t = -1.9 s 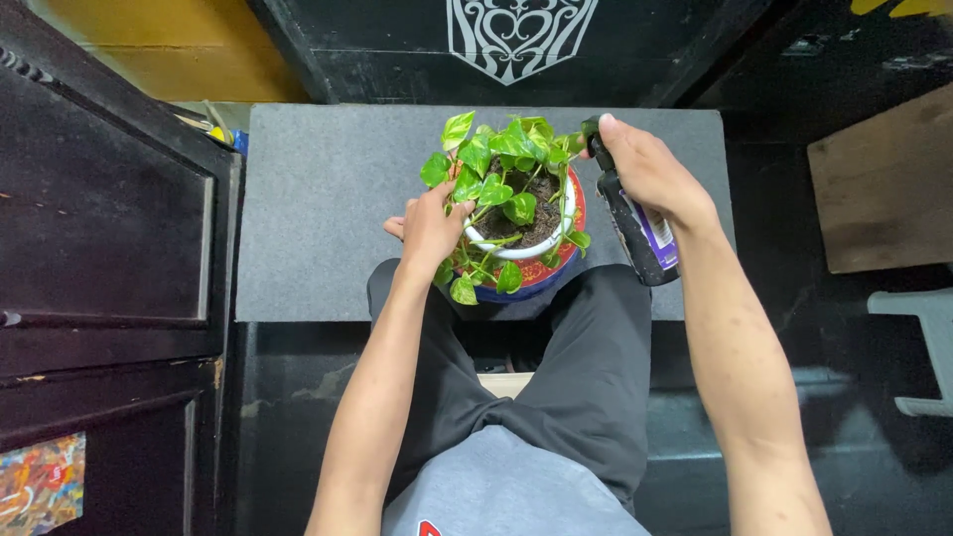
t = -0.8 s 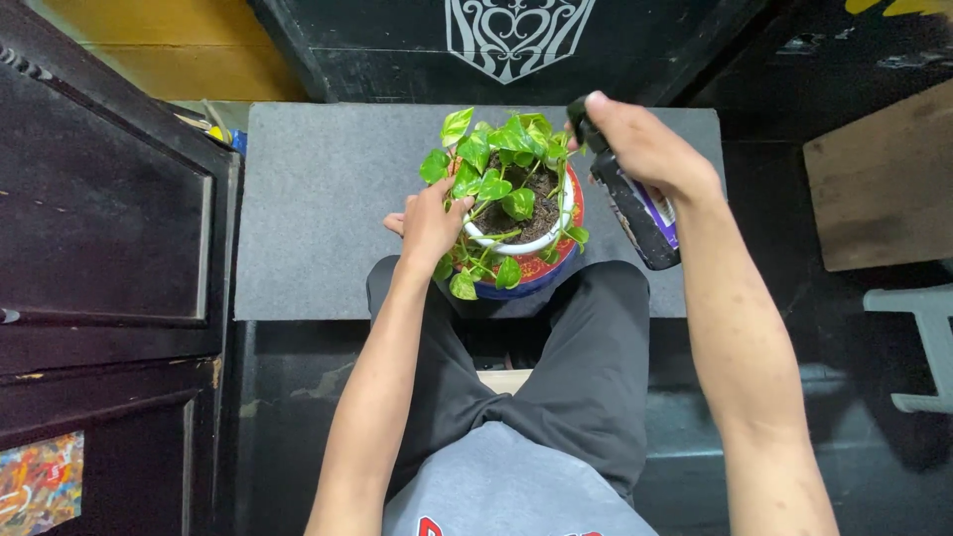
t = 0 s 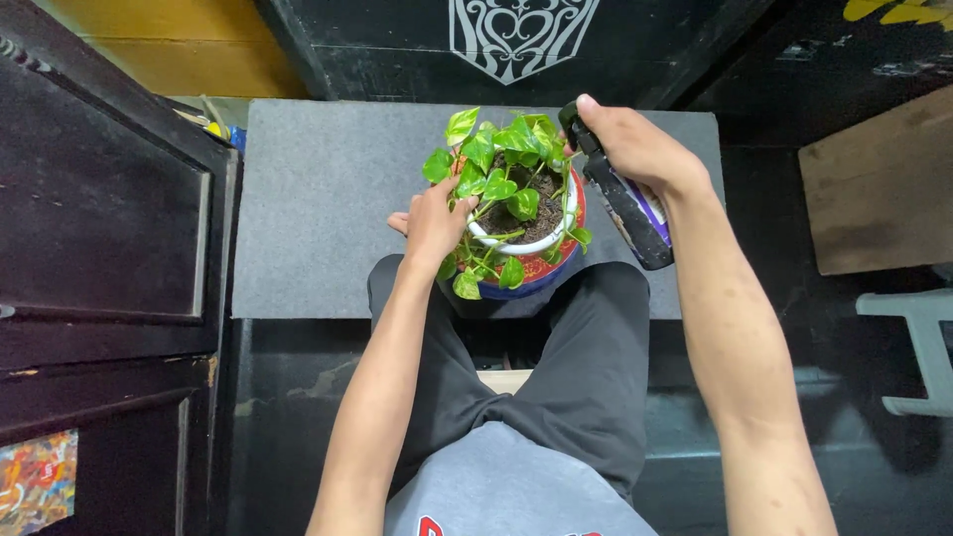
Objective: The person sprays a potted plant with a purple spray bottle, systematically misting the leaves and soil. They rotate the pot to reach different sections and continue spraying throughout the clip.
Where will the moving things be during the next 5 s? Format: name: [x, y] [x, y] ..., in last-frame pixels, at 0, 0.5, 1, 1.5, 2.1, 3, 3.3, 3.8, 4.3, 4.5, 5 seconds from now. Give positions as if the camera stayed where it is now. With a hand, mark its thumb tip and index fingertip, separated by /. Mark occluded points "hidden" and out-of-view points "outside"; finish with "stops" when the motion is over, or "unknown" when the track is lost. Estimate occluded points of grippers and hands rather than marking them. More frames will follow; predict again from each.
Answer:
purple and black spray bottle: [625, 204] [619, 203] [622, 188] [634, 173] [646, 173] [649, 175] [647, 176] [652, 184] [654, 183] [656, 187] [658, 192]
left hand: [476, 199]/[459, 178] [472, 197]/[456, 178] [472, 196]/[458, 178] [472, 192]/[460, 165] [476, 168]/[477, 144] [471, 207]/[465, 226] [481, 225]/[463, 215] [479, 223]/[458, 198] [468, 214]/[456, 188] [463, 210]/[454, 183] [456, 203]/[453, 174]
right hand: [571, 96]/[560, 147] [571, 89]/[551, 152] [564, 93]/[549, 143] [569, 90]/[569, 141] [583, 98]/[589, 161] [589, 94]/[587, 108] [587, 103]/[586, 112] [598, 103]/[597, 117] [602, 94]/[602, 126] [604, 95]/[603, 133] [606, 105]/[604, 141]

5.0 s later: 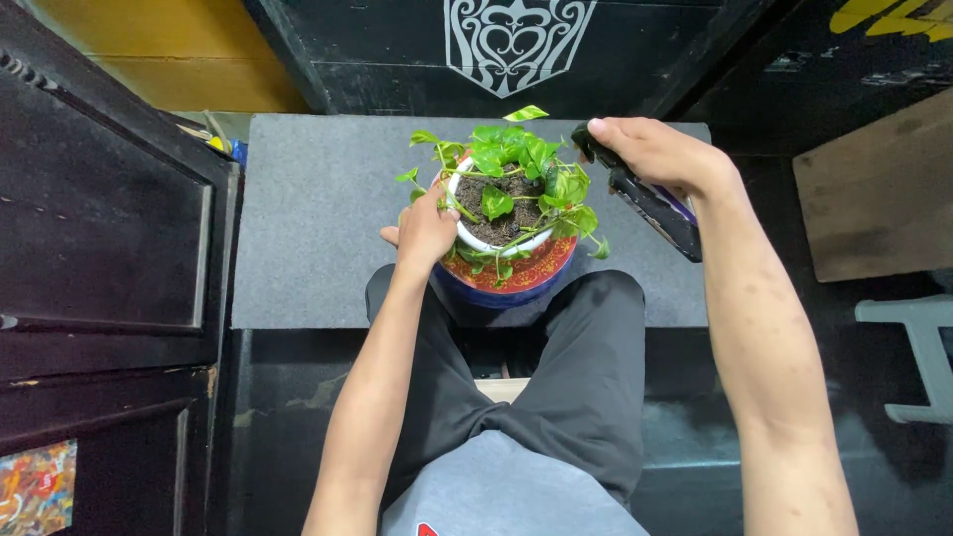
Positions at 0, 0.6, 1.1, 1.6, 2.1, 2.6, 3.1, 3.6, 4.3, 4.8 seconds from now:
purple and black spray bottle: [648, 199] [643, 219] [650, 218] [645, 205] [652, 196] [644, 189] [623, 177] [598, 162] [551, 185] [551, 185]
right hand: [595, 116]/[594, 151] [595, 139]/[593, 169] [592, 135]/[596, 175] [589, 118]/[588, 156] [595, 120]/[593, 121] [588, 111]/[602, 151] [556, 99]/[554, 113] [511, 93]/[515, 106] [467, 113]/[488, 147] [466, 114]/[486, 145]

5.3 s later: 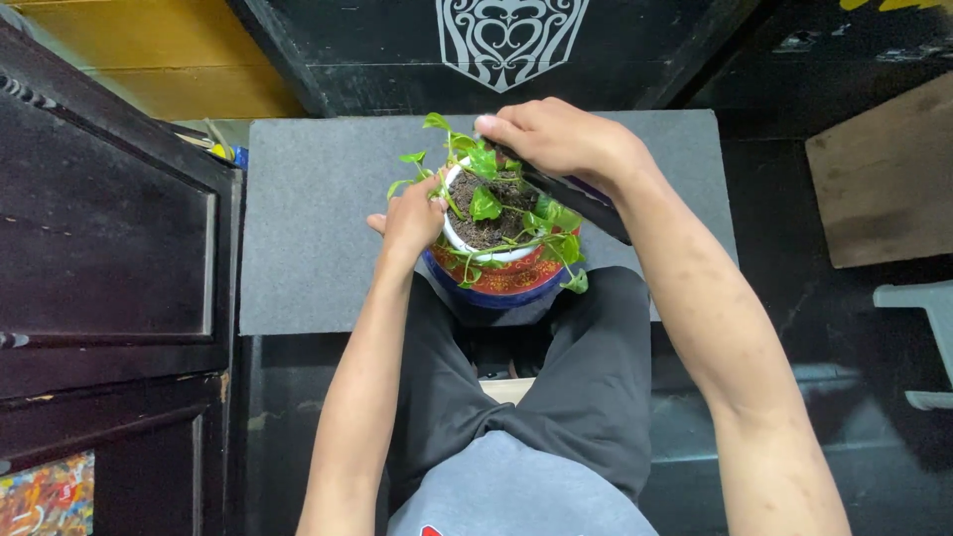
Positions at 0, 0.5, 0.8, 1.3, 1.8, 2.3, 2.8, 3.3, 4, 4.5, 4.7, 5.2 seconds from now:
purple and black spray bottle: [569, 192] [613, 191] [625, 187] [615, 186] [589, 180] [588, 184] [601, 191] [613, 199] [620, 192] [620, 187] [619, 179] [599, 185]
left hand: [438, 202]/[443, 176] [442, 204]/[435, 177] [438, 205]/[439, 204] [445, 220]/[442, 219] [452, 228]/[447, 226] [456, 231]/[448, 232] [437, 199]/[436, 200] [459, 199]/[452, 220] [445, 204]/[443, 225] [444, 205]/[443, 222] [446, 206]/[444, 223] [445, 211]/[442, 233]
right hand: [479, 123]/[503, 152] [524, 120]/[529, 127] [538, 115]/[544, 126] [530, 114]/[536, 122] [501, 112]/[520, 144] [505, 113]/[541, 151] [521, 116]/[531, 138] [532, 118]/[551, 149] [545, 115]/[549, 132] [543, 115]/[544, 123] [539, 99]/[537, 109] [516, 108]/[530, 134]

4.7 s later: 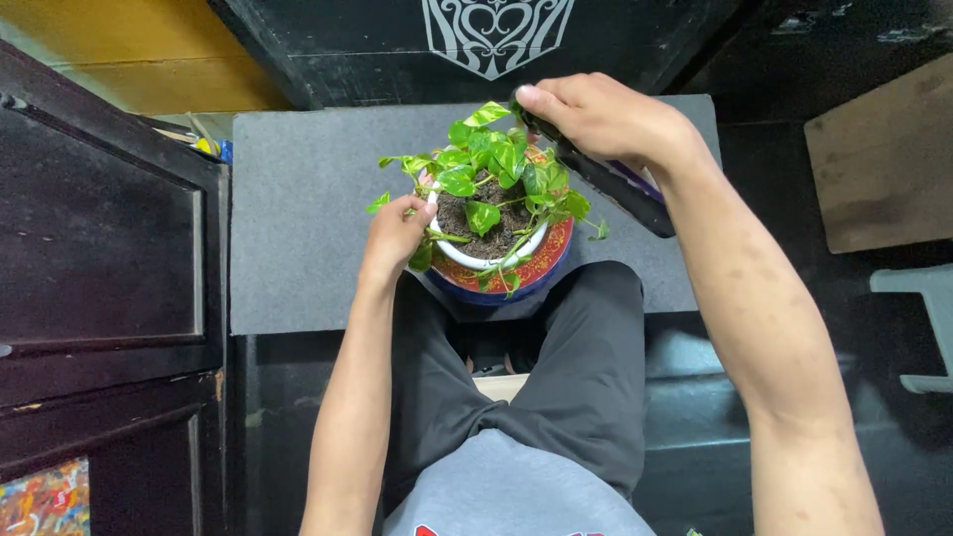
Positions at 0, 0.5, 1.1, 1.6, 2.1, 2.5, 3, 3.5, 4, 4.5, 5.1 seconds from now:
purple and black spray bottle: [609, 177] [588, 184] [567, 193] [574, 196] [593, 198] [601, 203] [618, 213] [613, 235] [601, 261] [595, 259] [601, 265]
left hand: [433, 205]/[432, 222] [432, 210]/[430, 232] [433, 210]/[430, 235] [433, 210]/[430, 234] [432, 209]/[430, 234] [433, 209]/[429, 234] [434, 208]/[427, 228] [431, 199]/[432, 207] [436, 204]/[436, 211] [438, 193]/[439, 197] [430, 224]/[433, 218]
right hand: [524, 96]/[523, 104] [500, 106]/[517, 131] [472, 122]/[491, 154] [489, 111]/[512, 147] [518, 109]/[524, 147] [519, 127]/[519, 127] [540, 137]/[542, 164] [546, 156]/[549, 185] [542, 189]/[547, 210] [533, 181]/[536, 203] [544, 175]/[534, 192]

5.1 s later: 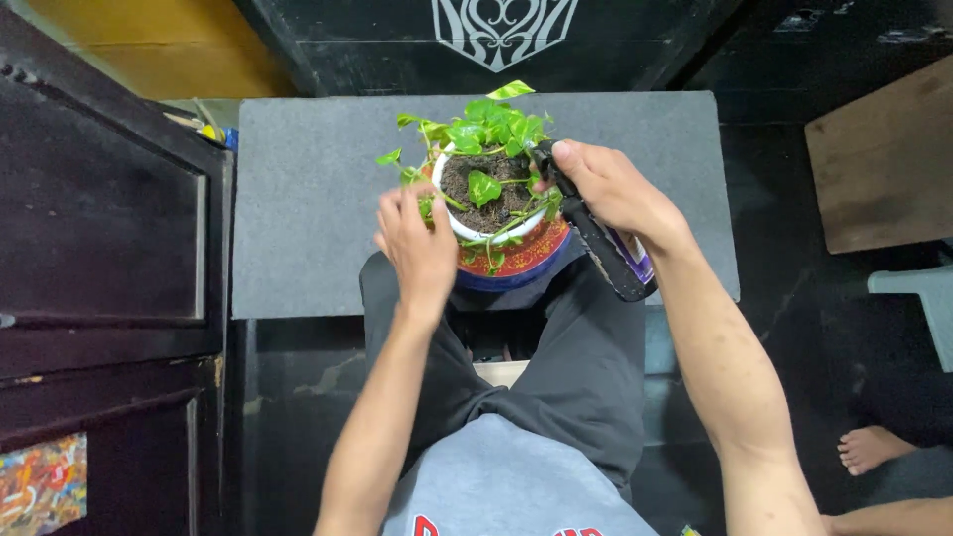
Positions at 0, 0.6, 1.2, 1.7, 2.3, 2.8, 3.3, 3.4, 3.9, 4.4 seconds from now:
purple and black spray bottle: [602, 238] [551, 236] [493, 237] [425, 238] [400, 221] [398, 222] [398, 226] [396, 220] [402, 232] [415, 250]
left hand: [433, 200]/[436, 196] [589, 278]/[532, 216] [521, 244]/[490, 174] [462, 193]/[463, 159] [433, 149]/[434, 143] [436, 153]/[434, 147] [438, 157]/[437, 157] [436, 151]/[433, 149] [464, 170]/[439, 163] [491, 208]/[461, 191]
right hand: [546, 146]/[535, 168] [542, 151]/[511, 159] [490, 199]/[491, 158] [575, 143]/[570, 144] [544, 164]/[549, 165] [519, 224]/[515, 244] [540, 217]/[528, 226] [541, 216]/[530, 227] [540, 212]/[530, 225] [544, 206]/[538, 225]

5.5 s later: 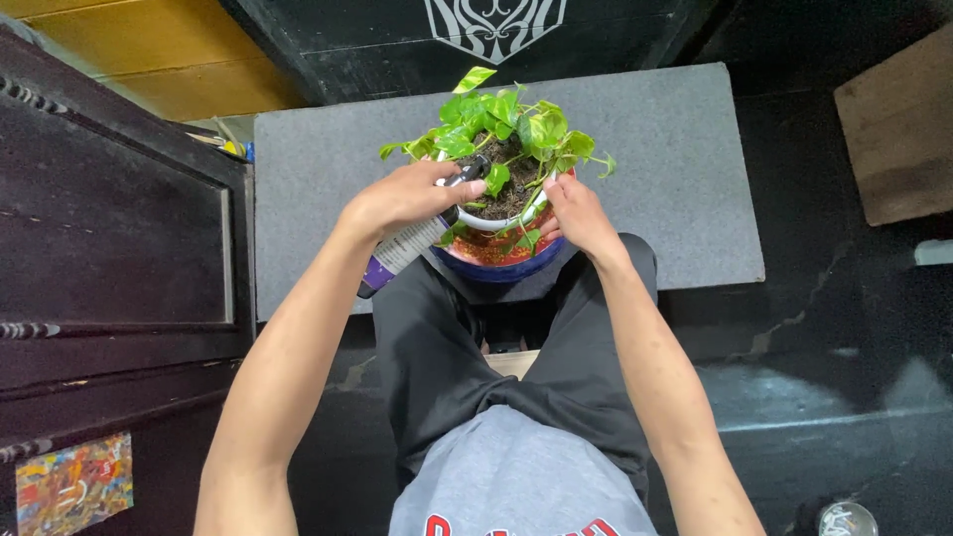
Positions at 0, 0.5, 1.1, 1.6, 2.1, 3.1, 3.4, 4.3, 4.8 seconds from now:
left hand: [480, 181]/[456, 177] [474, 184]/[447, 173] [473, 180]/[453, 177] [467, 180]/[446, 176] [471, 179]/[449, 174] [481, 172]/[457, 168] [478, 176]/[462, 178] [478, 165]/[450, 157] [466, 162]/[446, 157]
right hand: [549, 179]/[546, 199] [555, 163]/[553, 180] [531, 199]/[543, 206] [553, 188]/[552, 191] [548, 184]/[553, 162] [552, 175]/[550, 142] [550, 169]/[545, 136] [557, 168]/[558, 146] [550, 174]/[561, 160]

